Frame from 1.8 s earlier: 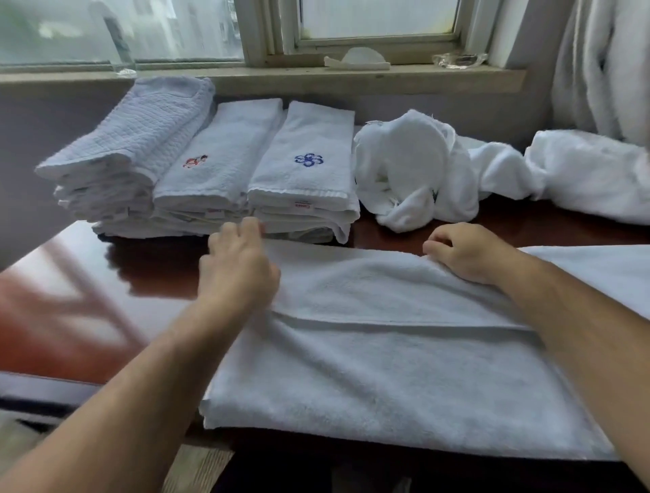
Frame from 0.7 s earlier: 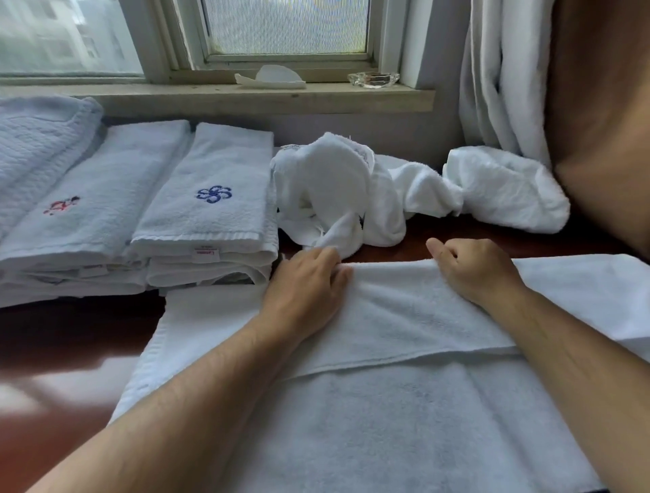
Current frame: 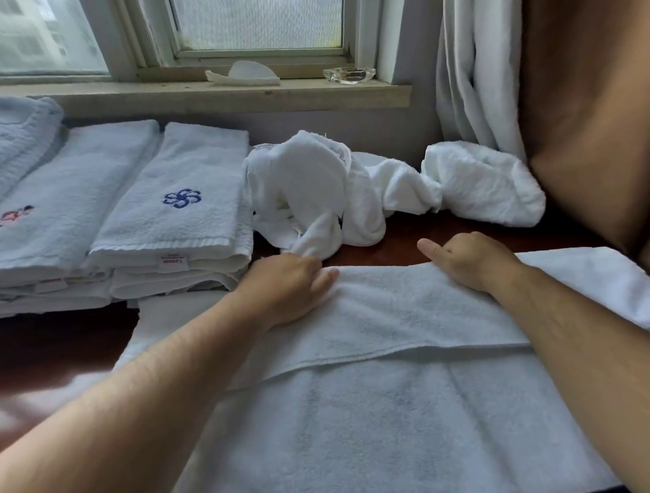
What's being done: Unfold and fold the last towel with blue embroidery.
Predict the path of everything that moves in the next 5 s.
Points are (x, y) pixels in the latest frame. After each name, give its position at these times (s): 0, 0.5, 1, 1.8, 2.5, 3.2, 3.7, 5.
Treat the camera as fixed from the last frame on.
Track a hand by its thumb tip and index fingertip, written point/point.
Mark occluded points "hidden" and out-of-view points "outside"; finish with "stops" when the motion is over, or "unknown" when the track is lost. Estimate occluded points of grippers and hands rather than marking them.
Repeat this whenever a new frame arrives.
white towel with blue flower embroidery: (396, 366) (407, 367) (404, 367) (396, 387) (389, 400) (381, 418) (368, 472) (322, 360)
left hand: (335, 270)/(312, 279) (464, 282)/(443, 270) (452, 275)/(410, 273) (303, 309)/(273, 289) (271, 342)/(266, 292) (212, 407)/(237, 376) outside (160, 324)/(157, 329)
right hand: (422, 239)/(459, 274) (560, 267)/(569, 257) (548, 258)/(557, 250) (370, 297)/(386, 274) (310, 332)/(321, 284) (308, 349)/(307, 340) outside (230, 339)/(269, 327)

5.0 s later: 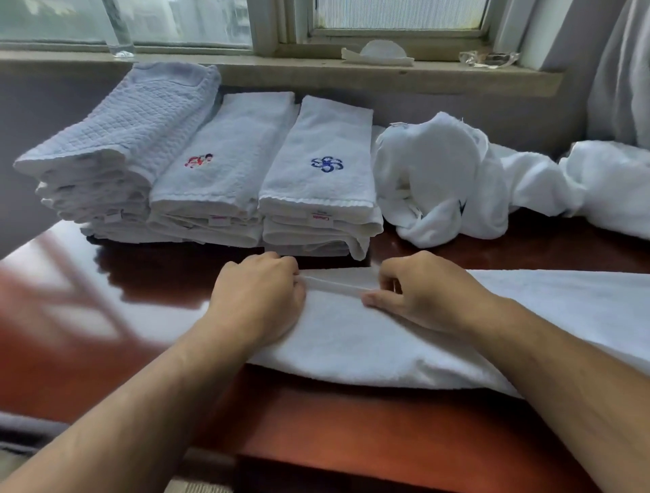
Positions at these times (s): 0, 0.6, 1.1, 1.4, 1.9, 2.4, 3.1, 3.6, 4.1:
white towel with blue flower embroidery: (447, 335) (523, 345) (502, 319) (465, 318) (460, 319) (477, 316) (522, 330) (527, 329) (475, 311)
left hand: (300, 271)/(293, 275) (536, 331)/(517, 329) (484, 272)/(460, 272) (413, 291)/(373, 287) (315, 276)/(314, 257) (582, 307)/(585, 296) (618, 281)/(580, 272) (605, 264)/(571, 270) (612, 310)/(605, 279)
right hand: (359, 296)/(393, 294) outside (590, 267)/(592, 280) (476, 269)/(485, 272) (405, 278)/(413, 268) outside outside outside outside

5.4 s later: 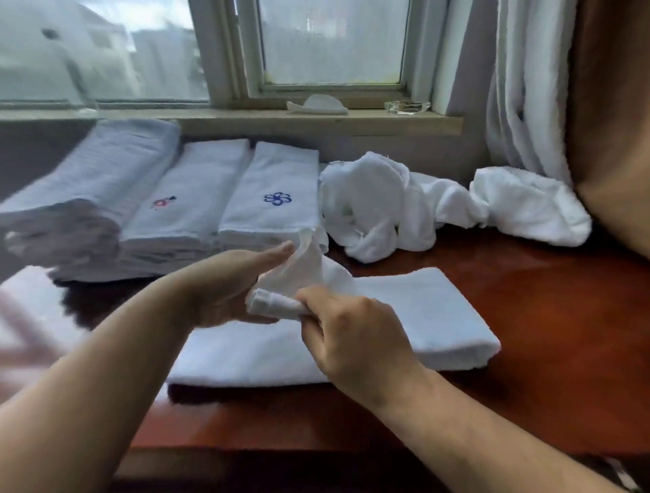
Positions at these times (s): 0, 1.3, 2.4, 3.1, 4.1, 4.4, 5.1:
white towel with blue flower embroidery: (355, 320) (317, 332) (285, 268) (301, 294) (229, 208) (222, 202) (230, 197)
left hand: (297, 249)/(308, 278) (284, 319)/(282, 285) (294, 335)/(298, 315) (199, 244)/(226, 229) (151, 186)/(172, 187) (160, 168)/(176, 180) (216, 184)/(206, 165)
right hand: (304, 312)/(299, 309) (324, 301)/(333, 275) (285, 182)/(276, 182) (314, 188)/(294, 215) (208, 92)/(198, 83) (217, 127)/(209, 125) (219, 151)/(226, 165)

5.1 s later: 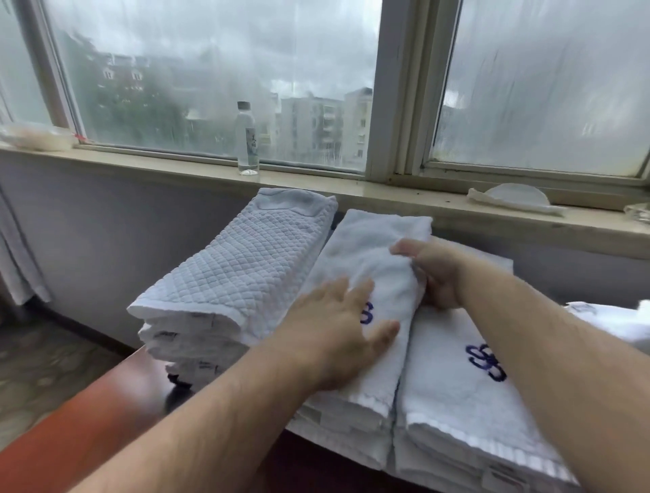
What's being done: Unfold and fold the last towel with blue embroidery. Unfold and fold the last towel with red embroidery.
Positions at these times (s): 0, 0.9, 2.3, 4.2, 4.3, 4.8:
white towel with blue flower embroidery: (366, 290) (341, 248) stops
white towel with red outline embroidery: (604, 320) (604, 320) outside hidden hidden hidden
left hand: (395, 318)/(373, 275) (450, 335)/(429, 294) outside outside outside unknown
right hand: (385, 251)/(385, 267) (538, 358)/(527, 374) outside unknown

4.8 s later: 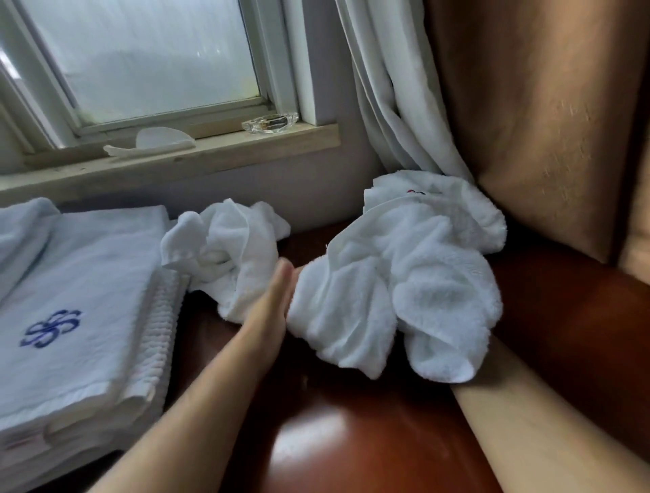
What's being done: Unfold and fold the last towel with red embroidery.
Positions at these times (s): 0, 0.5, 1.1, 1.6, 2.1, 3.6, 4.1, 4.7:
white towel with red outline embroidery: hidden hidden (324, 409) (341, 420) (352, 437) outside outside outside

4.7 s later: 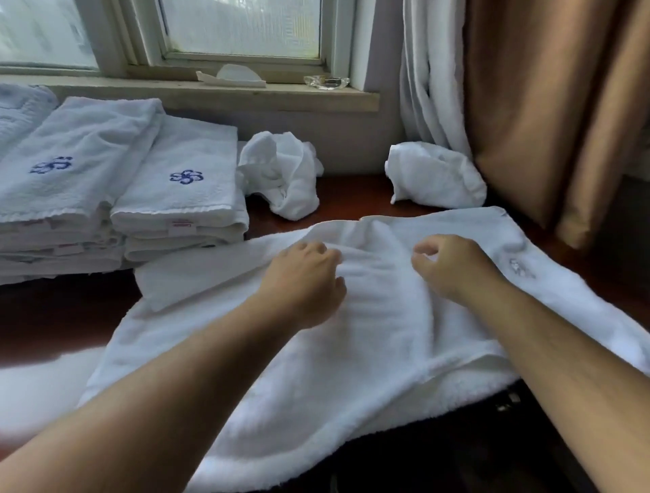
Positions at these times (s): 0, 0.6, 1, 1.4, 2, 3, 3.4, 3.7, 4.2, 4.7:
white towel with red outline embroidery: (361, 330) (377, 333) (386, 311) (384, 310) (385, 316) (400, 349) (393, 357) (392, 358) (390, 363) (383, 360)
left hand: (344, 270)/(339, 256) (408, 284)/(397, 261) (385, 239)/(382, 216) (355, 234)/(354, 219) (385, 236)/(382, 217) (455, 296)/(467, 295) (449, 294)/(454, 298) (433, 307)/(448, 275) (435, 317)/(445, 271) (435, 297)/(442, 262)
right hand: (415, 254)/(412, 252) (497, 320)/(525, 329) (457, 230)/(470, 246) (435, 203)/(454, 222) (478, 212)/(465, 210) (596, 273)/(572, 267) (603, 294)/(605, 262) (532, 260)/(543, 258) (535, 253)/(569, 257) (488, 254)/(534, 252)

